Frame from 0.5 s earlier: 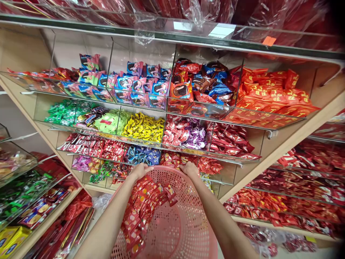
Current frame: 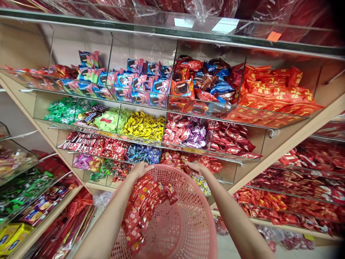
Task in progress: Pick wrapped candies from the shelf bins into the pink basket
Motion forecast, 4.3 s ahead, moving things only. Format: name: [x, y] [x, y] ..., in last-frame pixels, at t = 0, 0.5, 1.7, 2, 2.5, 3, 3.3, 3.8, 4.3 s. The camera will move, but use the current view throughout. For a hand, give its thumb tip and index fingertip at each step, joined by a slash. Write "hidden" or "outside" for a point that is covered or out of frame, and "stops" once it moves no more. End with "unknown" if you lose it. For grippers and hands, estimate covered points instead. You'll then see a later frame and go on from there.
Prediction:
red wrapped candy: hidden hidden hidden hidden hidden [175, 162] [174, 167] [170, 188] hidden
right hand: [185, 162]/[189, 170] [167, 185]/[169, 184] [161, 179]/[161, 183] [171, 164]/[169, 164] [170, 164]/[174, 165] [175, 162]/[175, 164] [178, 167]/[176, 169] [174, 185]/[172, 185] [183, 165]/[182, 165]

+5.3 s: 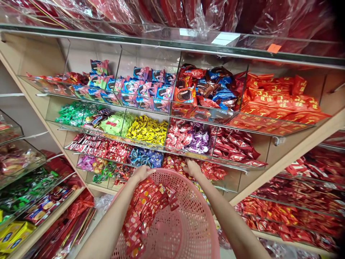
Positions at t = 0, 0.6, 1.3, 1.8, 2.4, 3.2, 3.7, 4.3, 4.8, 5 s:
red wrapped candy: hidden [179, 168] [161, 183] hidden hidden hidden hidden hidden hidden hidden
right hand: [185, 168]/[185, 162] [177, 173]/[179, 168] [160, 185]/[162, 183] [187, 168]/[184, 162] [187, 171]/[185, 166] [167, 185]/[168, 179] [170, 185]/[170, 182] [186, 172]/[183, 165] [186, 173]/[183, 166] [185, 174]/[183, 168]

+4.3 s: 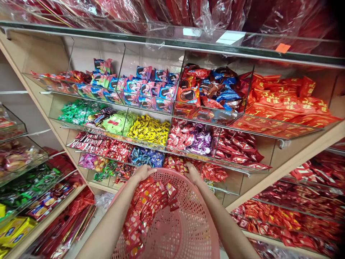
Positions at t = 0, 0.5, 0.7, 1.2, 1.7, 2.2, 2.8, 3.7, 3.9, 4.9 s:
red wrapped candy: hidden hidden hidden [188, 168] [163, 181] [162, 184] hidden hidden hidden hidden
red wrapped candy: hidden hidden hidden hidden hidden hidden hidden hidden [183, 165] [172, 183]
right hand: [187, 173]/[183, 166] [187, 174]/[183, 167] [186, 175]/[184, 169] [188, 177]/[187, 168] [161, 184]/[164, 179] [164, 185]/[163, 183] [179, 168]/[175, 164] [184, 169]/[182, 166] [183, 166]/[183, 164] [174, 181]/[176, 184]

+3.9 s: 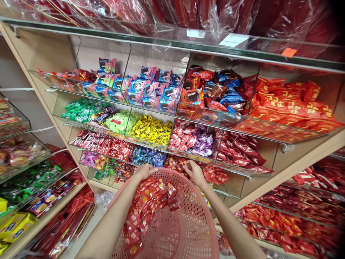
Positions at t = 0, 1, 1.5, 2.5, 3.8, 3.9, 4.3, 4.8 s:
red wrapped candy: [185, 166] [173, 183] hidden hidden hidden hidden hidden hidden
red wrapped candy: hidden hidden hidden [190, 174] [160, 180] hidden hidden hidden
right hand: [184, 167]/[185, 165] [175, 182]/[176, 184] [189, 176]/[191, 172] [190, 178]/[191, 176] [163, 177]/[162, 175] [174, 169]/[172, 168] [192, 172]/[189, 166] [191, 171]/[190, 164]

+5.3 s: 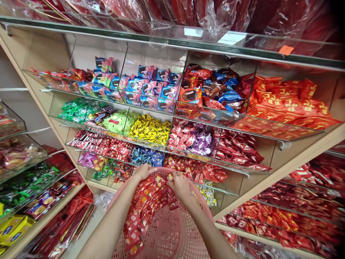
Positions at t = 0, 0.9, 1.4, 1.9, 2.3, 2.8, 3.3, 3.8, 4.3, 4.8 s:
red wrapped candy: hidden hidden hidden hidden hidden hidden [189, 173] [169, 172] [167, 176] [168, 178]
right hand: [170, 182]/[172, 175] [170, 185]/[170, 178] [185, 173]/[184, 169] unknown

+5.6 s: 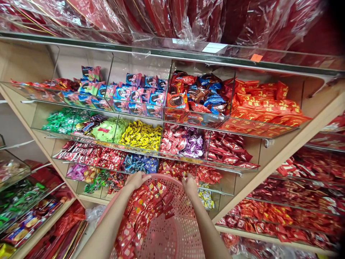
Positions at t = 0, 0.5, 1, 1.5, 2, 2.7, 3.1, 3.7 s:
pink perforated plastic basket: [155, 222] [153, 215] [151, 202] [152, 197] [157, 232] [156, 230] [157, 230] [158, 225]
red wrapped candy: hidden hidden hidden [184, 173] [167, 214] [168, 226] [164, 228] [158, 232]
right hand: [185, 178]/[186, 174] [184, 178]/[186, 172] [184, 175]/[186, 172] [184, 173]/[187, 169] [173, 222]/[169, 214] [180, 232]/[168, 219] unknown

